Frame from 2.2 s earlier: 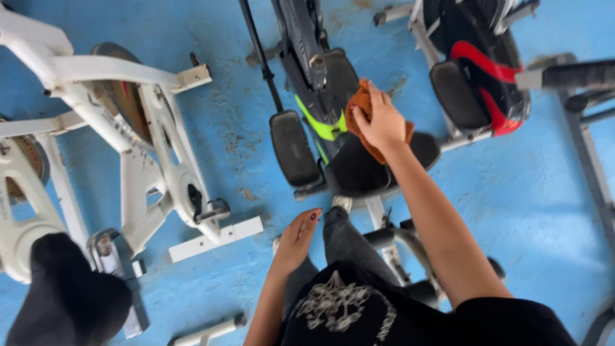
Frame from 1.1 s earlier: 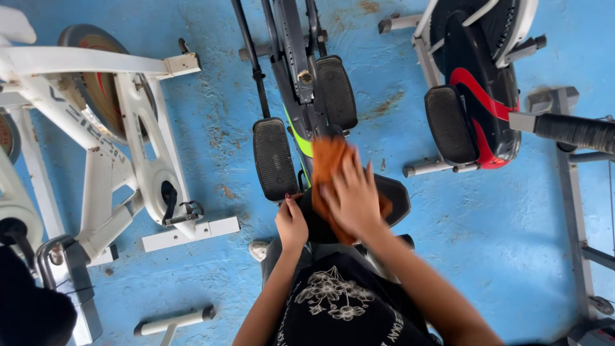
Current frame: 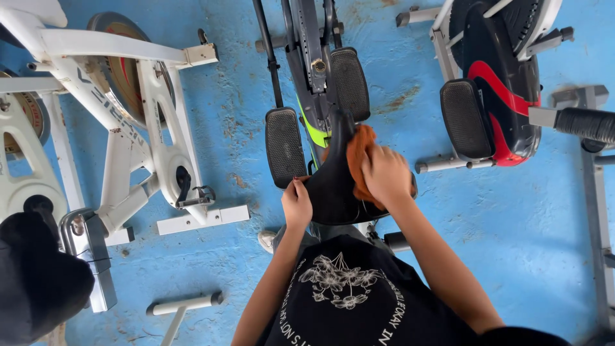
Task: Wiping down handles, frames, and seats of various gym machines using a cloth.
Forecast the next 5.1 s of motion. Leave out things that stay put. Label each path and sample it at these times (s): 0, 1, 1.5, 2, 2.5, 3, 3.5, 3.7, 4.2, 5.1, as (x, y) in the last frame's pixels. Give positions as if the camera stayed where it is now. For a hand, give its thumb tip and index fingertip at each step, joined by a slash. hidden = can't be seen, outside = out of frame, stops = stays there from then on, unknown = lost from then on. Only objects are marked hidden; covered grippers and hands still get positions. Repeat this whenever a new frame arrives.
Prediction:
orange-brown cleaning cloth: (363, 161) (384, 177) (377, 164) (393, 174) (398, 192) (479, 139) (304, 214) (319, 194) (307, 187) (315, 166)
left hand: (294, 180)/(310, 177) (291, 179)/(308, 177) (291, 179)/(307, 177) (292, 179)/(308, 177) (297, 178)/(309, 177) (310, 213)/(314, 192) (290, 232)/(294, 207) (342, 205)/(317, 174) (337, 202)/(305, 178) (327, 159)/(320, 168)
right hand: (364, 152)/(370, 149) (357, 164)/(367, 153) (364, 152)/(374, 153) (402, 155)/(399, 162) (410, 185)/(418, 186) (425, 172)/(430, 169) (336, 268)/(333, 247) (367, 242)/(363, 222) (400, 188)/(394, 176) (390, 157)/(392, 166)

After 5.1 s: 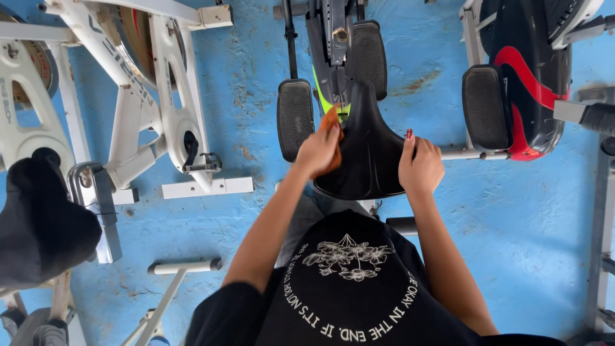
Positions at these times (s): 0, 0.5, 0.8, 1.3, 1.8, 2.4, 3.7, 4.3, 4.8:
orange-brown cleaning cloth: (330, 137) (365, 159) (360, 131) (381, 138) (345, 176) (395, 188) (346, 181) (365, 118) (354, 119)
left hand: (344, 130)/(334, 140) (384, 191)/(378, 171) (369, 177)/(368, 156) (394, 177)/(401, 156) (329, 230)/(330, 223) (326, 153)/(339, 145) (254, 175)/(263, 160) (310, 161)/(298, 150) (301, 152)/(305, 145)
right hand: (409, 133)/(409, 144) (416, 135)/(408, 142) (424, 134)/(409, 141) (431, 139)/(421, 135) (309, 191)/(340, 154) (399, 158)/(409, 144) (325, 155)/(360, 124) (348, 98)/(354, 76) (345, 83)/(343, 75)

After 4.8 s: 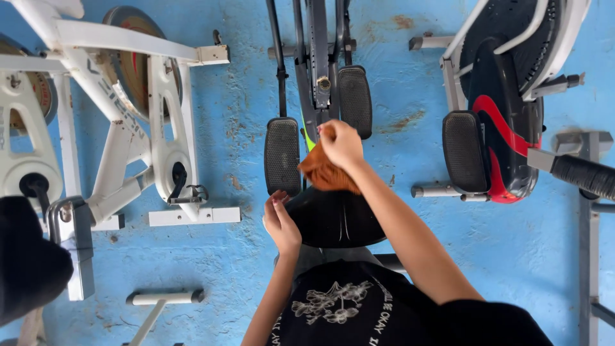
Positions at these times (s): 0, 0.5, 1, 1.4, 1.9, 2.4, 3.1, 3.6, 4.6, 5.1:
orange-brown cleaning cloth: (327, 168) (341, 223) (151, 262) (169, 215) (178, 168) (227, 66) (286, 41) (318, 1) outside outside
left hand: (272, 200)/(278, 192) (272, 203)/(283, 197) (180, 257)/(204, 252) (155, 230)/(154, 212) (144, 175)/(150, 166) (215, 69)/(224, 53) outside outside outside outside
right hand: (319, 135)/(317, 127) (302, 238)/(294, 215) (101, 257)/(90, 240) (209, 198)/(217, 183) (207, 164)/(205, 157) (230, 48)/(242, 61) (296, 34)/(305, 37) (314, 5)/outside outside (301, 1)/outside

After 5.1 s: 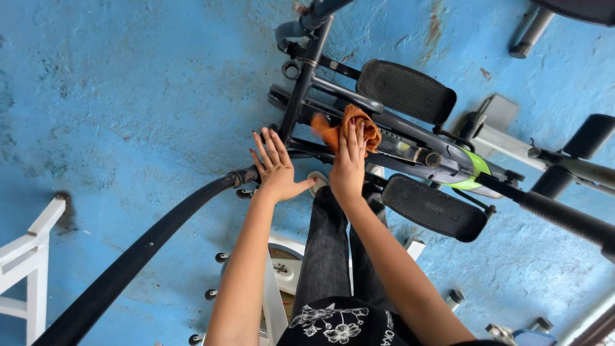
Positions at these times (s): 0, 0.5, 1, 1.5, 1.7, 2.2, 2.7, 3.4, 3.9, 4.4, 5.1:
orange-brown cleaning cloth: (349, 131) (337, 138) (368, 141) (371, 141) (308, 105) (319, 114) (347, 129) (294, 119) (305, 82) (322, 54) (358, 106)
right hand: (342, 153)/(343, 136) (329, 161)/(324, 141) (347, 153)/(349, 136) (361, 142)/(360, 124) (293, 121)/(289, 100) (322, 143)/(310, 131) (347, 156)/(337, 140) (286, 146)/(275, 136) (320, 76)/(319, 67) (343, 32)/(337, 25) (357, 105)/(364, 96)

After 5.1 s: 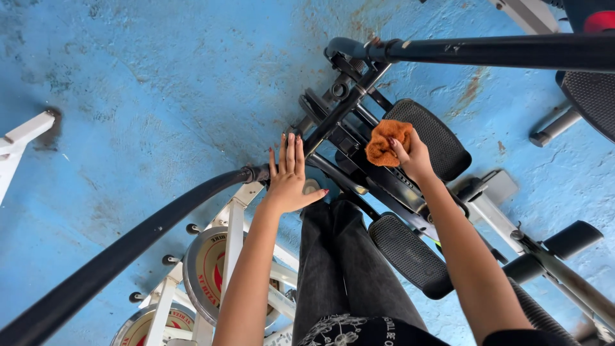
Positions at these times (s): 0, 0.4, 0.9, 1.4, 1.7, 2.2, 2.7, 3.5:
orange-brown cleaning cloth: (388, 142) (382, 134) (402, 152) (318, 160) (343, 178) (342, 186) (362, 197) (326, 175)
left hand: (326, 192)/(302, 141) (326, 193)/(302, 141) (325, 194)/(302, 143) (298, 211)/(291, 184) (288, 257)/(288, 233) (304, 220)/(309, 203) (317, 231)/(323, 220) (301, 247)/(302, 238)
right hand: (388, 141)/(397, 135) (375, 143)/(388, 132) (405, 167)/(414, 146) (317, 175)/(321, 163) (341, 187)/(349, 177) (352, 195)/(355, 183) (378, 199)/(376, 192) (341, 173)/(334, 171)

